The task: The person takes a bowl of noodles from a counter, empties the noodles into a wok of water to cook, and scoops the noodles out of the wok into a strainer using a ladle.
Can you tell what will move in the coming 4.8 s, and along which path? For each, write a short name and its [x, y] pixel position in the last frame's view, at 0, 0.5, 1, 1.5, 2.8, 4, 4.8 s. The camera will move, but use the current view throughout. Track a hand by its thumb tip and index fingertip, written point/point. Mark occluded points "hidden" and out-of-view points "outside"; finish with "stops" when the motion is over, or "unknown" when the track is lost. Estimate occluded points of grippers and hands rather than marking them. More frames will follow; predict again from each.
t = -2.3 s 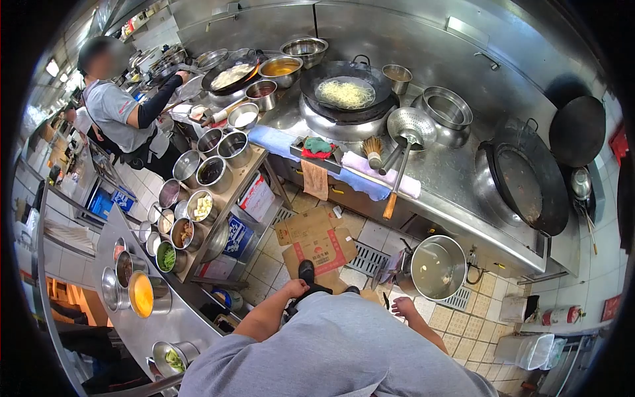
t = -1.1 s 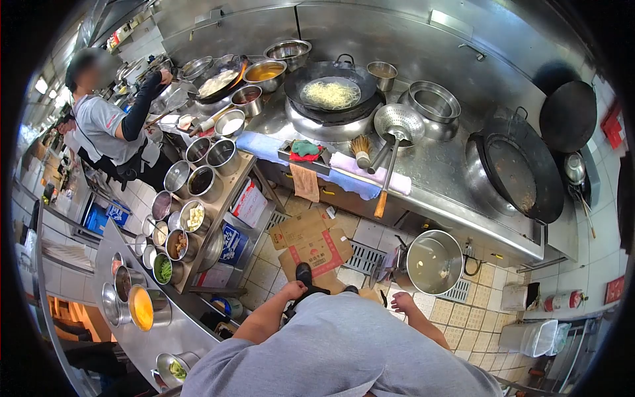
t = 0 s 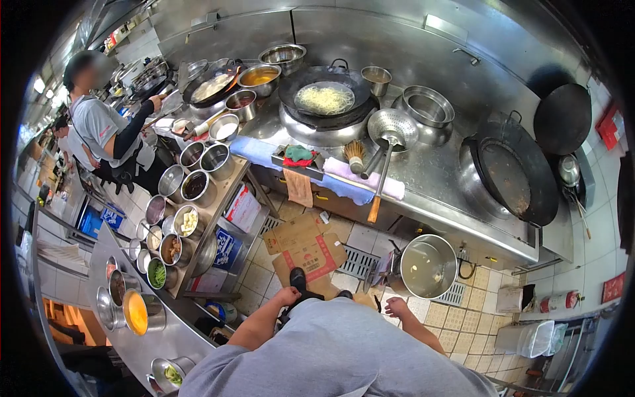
long steel ladle with wooden handle: [384, 172] [384, 172] [384, 172] [384, 172] [348, 124] [328, 105] [324, 87]
pale yellow noodles: [323, 99] [323, 99] [323, 99] [323, 99] [323, 99] [315, 98] [311, 93]
left hand: [301, 295]/[297, 295] [300, 295]/[297, 294] [300, 295]/[296, 295] [298, 294]/[295, 293] [262, 219]/[263, 223] [255, 228]/[256, 231] [252, 242]/[254, 242]
right hand: [388, 302]/[386, 301] [388, 301]/[385, 302] [388, 301]/[386, 301] [388, 294]/[384, 295] [360, 160]/[367, 148] [328, 117]/[327, 116] [321, 108]/[324, 107]

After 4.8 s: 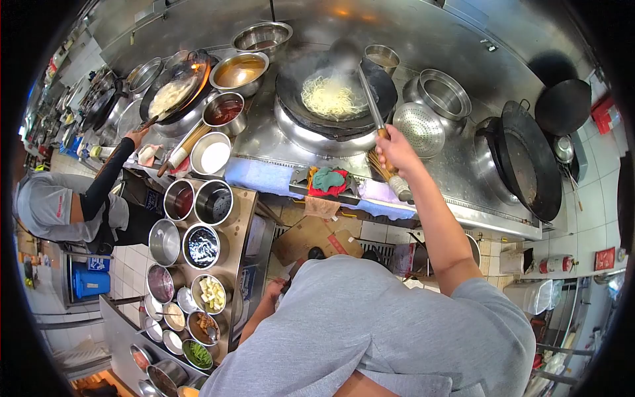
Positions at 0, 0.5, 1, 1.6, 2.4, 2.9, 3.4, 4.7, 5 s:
long steel ladle with wooden handle: [370, 101] [352, 114] [354, 114] [376, 120] [423, 182] stops
left hand: [285, 283]/[286, 281] [284, 271]/[285, 271] [286, 282]/[286, 283] [322, 227]/[322, 233] [344, 128]/[337, 128] [345, 128]/[339, 129] [348, 130]/[341, 129] [274, 259]/[277, 259] [281, 263]/[280, 264]
right hand: [378, 138]/[379, 135] [366, 154]/[367, 143] [379, 159]/[379, 140] [401, 162]/[401, 143] [424, 226]/[433, 218] [401, 281]/[399, 285] [397, 258]/[395, 260] [377, 253]/[374, 252] [383, 264]/[382, 265]

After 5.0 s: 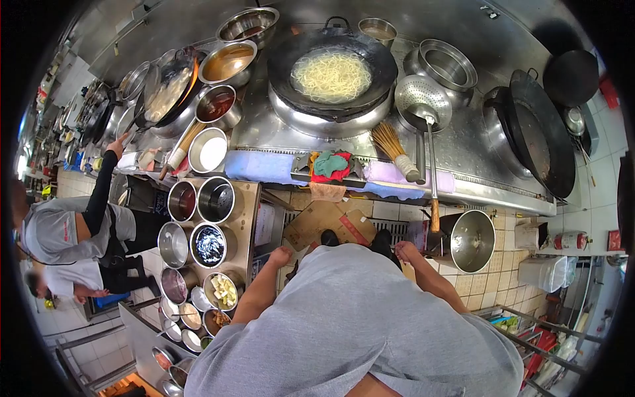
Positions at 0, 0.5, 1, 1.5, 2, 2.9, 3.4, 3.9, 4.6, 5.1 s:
left hand: [291, 252]/[291, 253] [299, 241]/[299, 241] [296, 249]/[295, 249] [297, 245]/[297, 246] stops
right hand: [395, 247]/[394, 248] [394, 244]/[392, 244] [394, 244]/[391, 245] [394, 244]/[392, 246] [394, 244]/[392, 246] [396, 243]/[394, 246] [395, 243]/[393, 246] [395, 242]/[394, 243] [394, 242]/[392, 244] [421, 229]/[414, 232]

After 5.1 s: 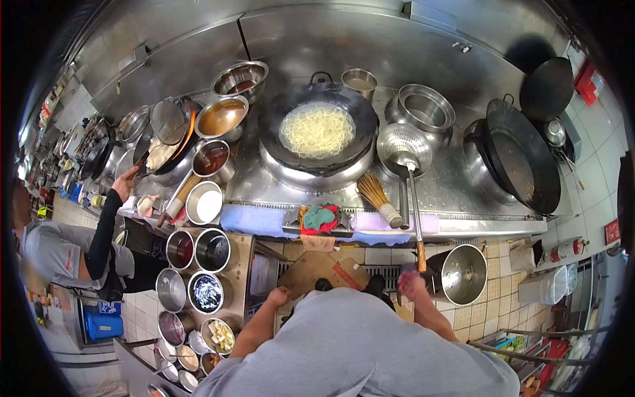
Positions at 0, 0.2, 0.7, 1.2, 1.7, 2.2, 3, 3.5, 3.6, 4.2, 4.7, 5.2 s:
long steel ladle with wooden handle: [416, 207] [415, 205] [395, 173] [357, 145] [352, 137] [400, 144] [430, 196] [422, 199] [423, 202] [421, 184] [358, 162] [364, 146]
black wok with loop handles: [319, 125] [319, 125] [319, 125] [319, 125] [319, 125] [319, 125] [315, 128] [314, 123] [314, 122] [311, 139] [329, 143] [339, 129]
green cloth: [319, 217] [319, 217] [319, 217] [319, 217] [319, 217] [319, 217] [303, 185] [309, 169] [309, 171] [299, 192] [321, 197] [329, 165]
pale yellow noodles: [317, 131] [317, 131] [317, 131] [315, 131] [312, 137] [315, 134] [321, 136] [321, 128] [322, 127] [324, 151] [353, 143] [388, 147]
left hand: [290, 292]/[289, 293] [290, 292]/[289, 292] [288, 295]/[288, 296] [285, 300]/[286, 300] [283, 314]/[284, 316] [328, 226]/[319, 206] [299, 170]/[312, 179] [315, 160]/[316, 164] [315, 162]/[317, 166] [309, 180]/[310, 184] [336, 186]/[336, 190] [347, 158]/[342, 163]
right hand: [409, 271]/[403, 273] [426, 243]/[418, 246] [428, 241]/[430, 219] [383, 184]/[382, 168] [363, 167]/[364, 168] [402, 206]/[409, 192] [430, 266]/[437, 251] [423, 268]/[430, 253] [423, 271]/[431, 255] [438, 249]/[442, 231] [414, 215]/[410, 197] [409, 200]/[408, 178]

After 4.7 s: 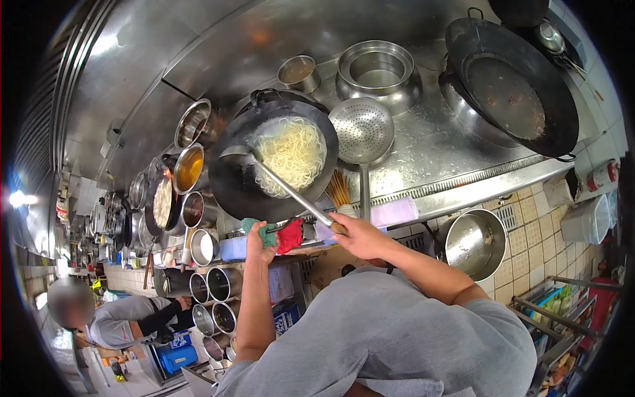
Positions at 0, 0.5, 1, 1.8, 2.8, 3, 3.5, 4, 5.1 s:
long steel ladle with wooden handle: [283, 186] [288, 166] [288, 152] [329, 119] [276, 150] [273, 160] [220, 171] [180, 189] [264, 195]
black wok with loop handles: [274, 161] [278, 143] [273, 138] [279, 82] [259, 149] stops
green cloth: [261, 232] [251, 205] [234, 189] [209, 160] [263, 204] [265, 206] [295, 231] [290, 233] [290, 233]
pale yellow noodles: [290, 156] [332, 140] [348, 137] [363, 138] stops
left hand: [264, 222]/[268, 224] [258, 196]/[259, 201] [245, 181]/[243, 187] [229, 162]/[213, 143] [253, 197]/[258, 199] [247, 201]/[260, 205] [282, 244]/[270, 225] [289, 307]/[286, 301] [257, 200]/[259, 199]
right hand: [337, 237]/[334, 214] [326, 224]/[324, 195] [321, 213]/[322, 186] [328, 227]/[335, 194] [320, 232]/[321, 216] [314, 242]/[318, 221] [257, 213]/[257, 194] [197, 203]/[199, 202] [294, 223]/[295, 221]

